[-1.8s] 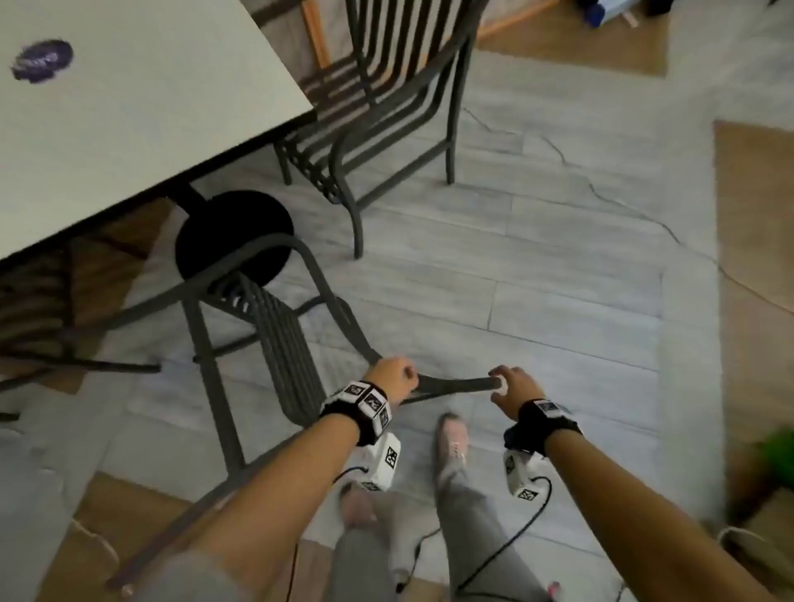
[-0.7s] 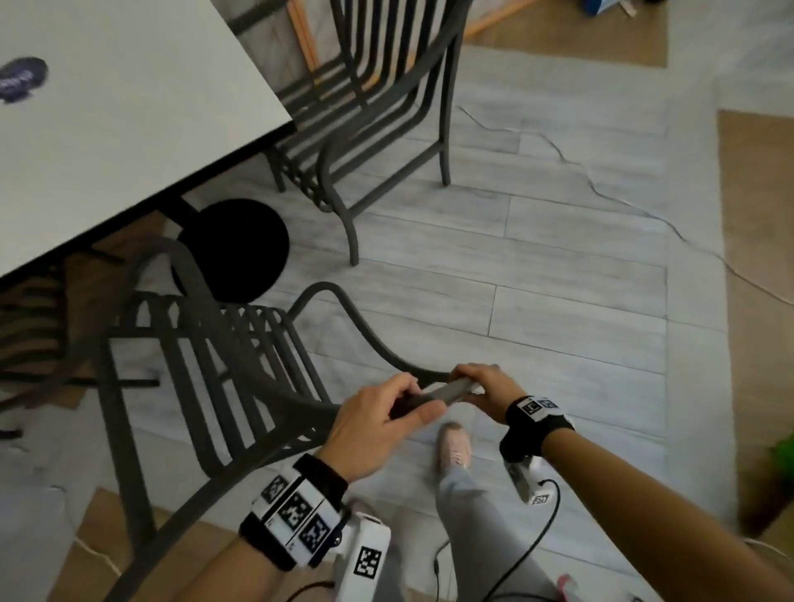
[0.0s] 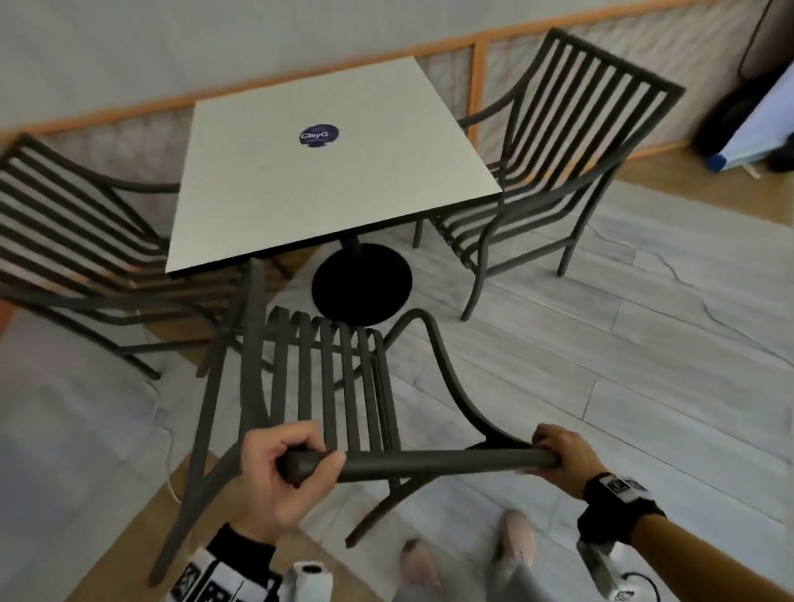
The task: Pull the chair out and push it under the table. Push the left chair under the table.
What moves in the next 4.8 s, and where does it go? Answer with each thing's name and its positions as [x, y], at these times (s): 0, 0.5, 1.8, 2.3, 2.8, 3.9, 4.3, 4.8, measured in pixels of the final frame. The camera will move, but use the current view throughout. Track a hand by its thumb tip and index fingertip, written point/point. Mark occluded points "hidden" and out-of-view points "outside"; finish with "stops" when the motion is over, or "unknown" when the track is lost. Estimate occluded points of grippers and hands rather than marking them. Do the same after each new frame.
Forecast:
dark slatted metal armchair: [337, 416] [338, 403] [363, 382] [350, 320] [350, 315] [279, 293] stops
dark slatted metal armchair: [118, 254] [118, 254] [118, 254] [118, 254] [118, 254] [118, 254] [102, 259] [100, 244]
left hand: [343, 457]/[317, 479] [170, 472]/[193, 460] [253, 463]/[268, 443] [235, 374]/[249, 373] [240, 359]/[249, 350] [43, 314]/[61, 302] [54, 316]/[64, 290] [60, 298]/[73, 276]
right hand: [516, 471]/[535, 466] [485, 438]/[500, 428] [449, 405]/[448, 394] [422, 322]/[430, 319] [410, 319]/[421, 316] [70, 306]/[82, 300] [139, 306]/[134, 293] [169, 285]/[168, 274]

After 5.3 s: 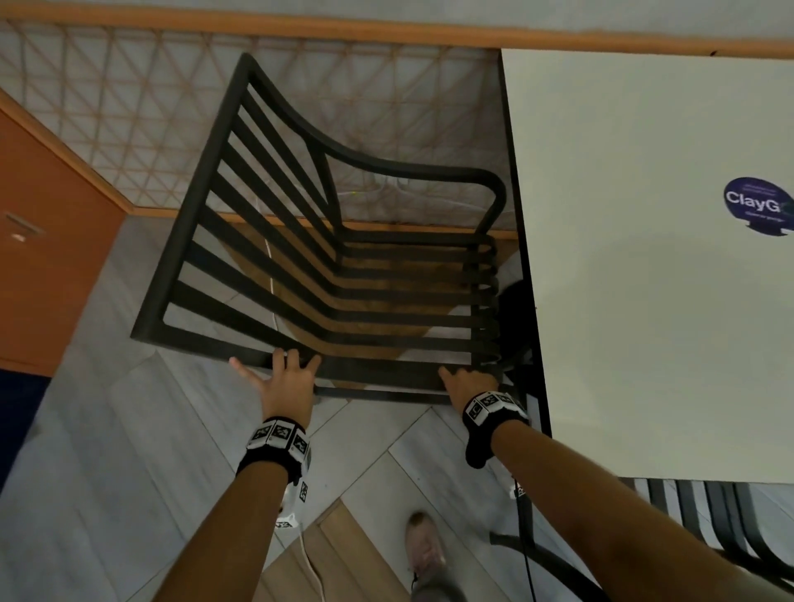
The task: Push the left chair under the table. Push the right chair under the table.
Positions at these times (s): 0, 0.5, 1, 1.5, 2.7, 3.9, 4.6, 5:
dark slatted metal armchair: [335, 273] [337, 261] [343, 273] [314, 284] stops
left hand: [300, 399]/[313, 362] [295, 379]/[315, 352] [332, 403]/[337, 380] [623, 495]/[637, 482] outside outside outside outside
right hand: [450, 399]/[443, 372] [449, 385]/[444, 359] [448, 404]/[438, 376] [786, 558]/[764, 552] outside outside outside outside

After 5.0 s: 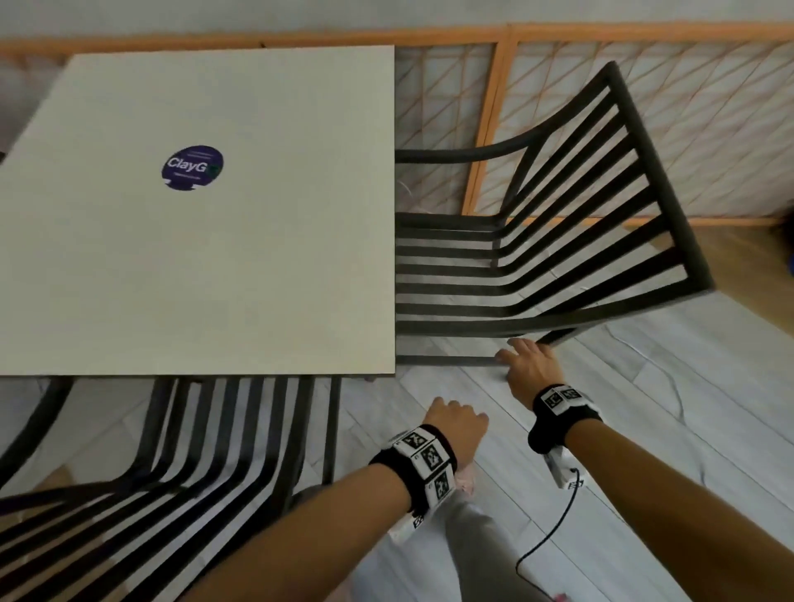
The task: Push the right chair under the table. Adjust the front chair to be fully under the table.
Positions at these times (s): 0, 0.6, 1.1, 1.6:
dark slatted metal armchair: [174, 484] [90, 547] [129, 524] [137, 522]
left hand: [460, 437]/[470, 419] outside outside outside
right hand: [514, 373]/[497, 352] outside/[261, 547] outside outside

